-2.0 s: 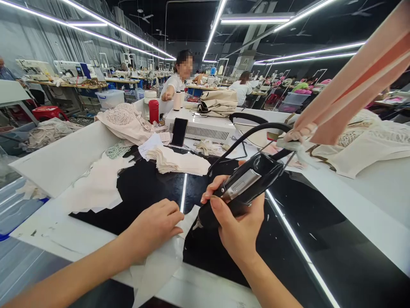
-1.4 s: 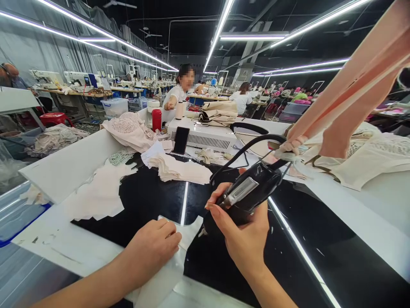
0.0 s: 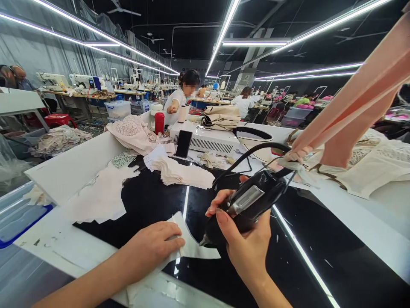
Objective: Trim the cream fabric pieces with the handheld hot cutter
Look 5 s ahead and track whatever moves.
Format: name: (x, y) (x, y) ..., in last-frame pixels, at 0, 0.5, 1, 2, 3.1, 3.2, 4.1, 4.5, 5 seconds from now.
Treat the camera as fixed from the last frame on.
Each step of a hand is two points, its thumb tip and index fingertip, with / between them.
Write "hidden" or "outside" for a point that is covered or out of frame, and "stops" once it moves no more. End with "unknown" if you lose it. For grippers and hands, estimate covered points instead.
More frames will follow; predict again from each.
black handheld hot cutter: (247, 204) (249, 204) (262, 216) (222, 181) (219, 185) (219, 185) (226, 189) (226, 190) (238, 195)
cream fabric piece: (168, 252) (162, 251) (161, 253) (160, 254) stops
left hand: (171, 242)/(184, 245) (164, 228)/(176, 230) (172, 219)/(183, 225) (172, 225)/(179, 226) (171, 226)/(179, 228) (171, 226)/(179, 228) (178, 237)/(181, 238) stops
right hand: (215, 204)/(238, 183) (216, 205)/(237, 183) (228, 214)/(251, 189) (199, 181)/(215, 176) (196, 185)/(212, 181) (195, 185)/(210, 181) (200, 190)/(216, 184) (201, 191)/(217, 183) (208, 195)/(227, 183)

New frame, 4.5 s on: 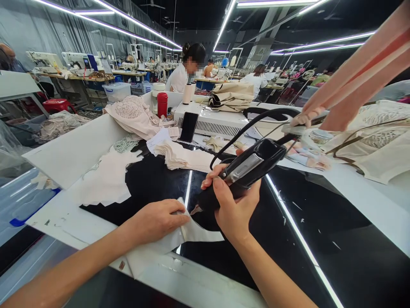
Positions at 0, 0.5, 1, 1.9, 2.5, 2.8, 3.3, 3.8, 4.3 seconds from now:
black handheld hot cutter: (241, 174) (258, 179) (289, 198) (271, 188) (291, 195) (295, 200) (275, 193) (259, 188) (280, 179)
cream fabric piece: (167, 238) (168, 237) (172, 227) (171, 229) (171, 225) (171, 224) (170, 224) (169, 224) (177, 228)
left hand: (181, 219)/(188, 219) (183, 219)/(186, 220) (190, 230)/(193, 231) (190, 231)/(195, 234) (193, 231)/(196, 232) (195, 236)/(199, 237) (193, 236)/(199, 236) (194, 234)/(199, 233) (192, 223)/(196, 225)
right hand: (212, 175)/(230, 167) (220, 179)/(242, 166) (239, 193)/(267, 175) (224, 186)/(247, 177) (238, 193)/(267, 174) (241, 196)/(268, 178) (228, 190)/(253, 181) (218, 186)/(240, 178) (238, 181)/(257, 165)

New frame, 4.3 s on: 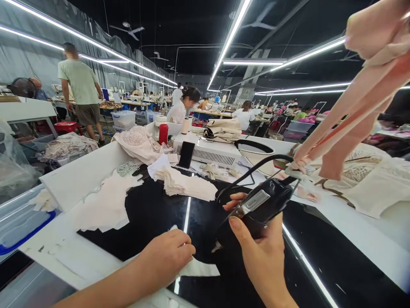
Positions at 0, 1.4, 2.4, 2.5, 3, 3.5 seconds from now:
black handheld hot cutter: (255, 210) (313, 201) stops
cream fabric piece: (173, 261) (189, 180) stops
left hand: (188, 256)/(192, 258) (177, 168)/(178, 165) (161, 174)/(163, 171) (153, 176)/(155, 173) (115, 185)/(117, 187) (111, 187)/(113, 189)
right hand: (227, 210)/(242, 196) (204, 172)/(206, 172) (192, 190)/(188, 186) (189, 195)/(184, 191) (180, 210)/(174, 210) (177, 229)/(171, 230)

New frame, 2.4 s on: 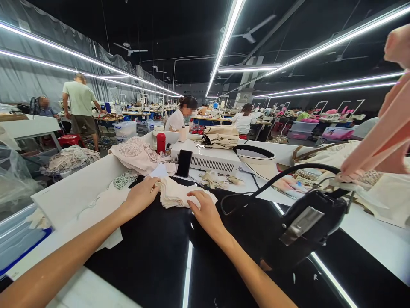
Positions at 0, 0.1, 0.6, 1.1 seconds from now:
left hand: (157, 185)/(159, 181) (148, 187)/(151, 184) (109, 198)/(112, 200) (105, 201)/(108, 203)
right hand: (189, 201)/(185, 197) (185, 206)/(181, 203) (176, 224)/(170, 224) (172, 246)/(165, 247)

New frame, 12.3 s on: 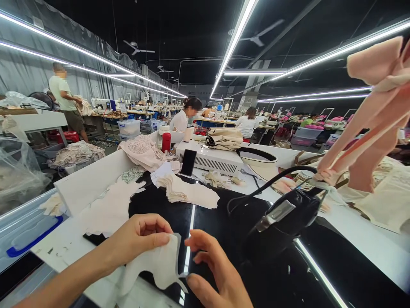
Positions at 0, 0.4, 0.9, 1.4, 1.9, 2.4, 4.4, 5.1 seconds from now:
black handheld hot cutter: (282, 222) (282, 222) (282, 222) (282, 222) (282, 222) (282, 222) (282, 222) (264, 219)
cream fabric piece: (155, 259) (155, 258) (152, 250) (149, 249) (149, 234) (163, 237) (169, 247) (172, 249)
left hand: (174, 236)/(170, 239) (177, 238)/(172, 238) (171, 225)/(161, 233) (166, 215)/(157, 228) (159, 207)/(153, 215) (184, 272)/(182, 254) (190, 293)/(190, 270) (193, 296)/(194, 274)
right hand: (186, 278)/(188, 238) (154, 264)/(163, 273) (147, 267)/(161, 275) (145, 274)/(162, 277) (157, 251)/(166, 259) (191, 219)/(178, 212) unknown

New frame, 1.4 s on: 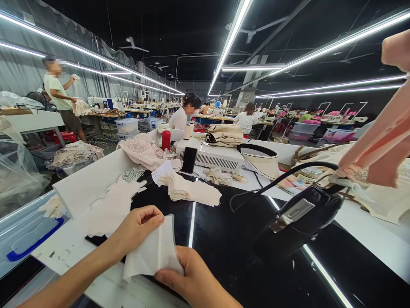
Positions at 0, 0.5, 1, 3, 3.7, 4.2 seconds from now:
black handheld hot cutter: (298, 222) (298, 222) (298, 222) (298, 222) (275, 218) (275, 238)
cream fabric piece: (154, 250) (152, 234) (167, 236) (173, 246) (176, 248) (174, 250)
left hand: (170, 215)/(160, 228) (161, 206)/(156, 215) (189, 271)/(186, 253) (196, 292)/(195, 269) (198, 295)/(199, 273) (194, 283)/(197, 271)
right hand: (151, 276)/(168, 278) (161, 251)/(170, 259) (194, 217)/(180, 211) unknown

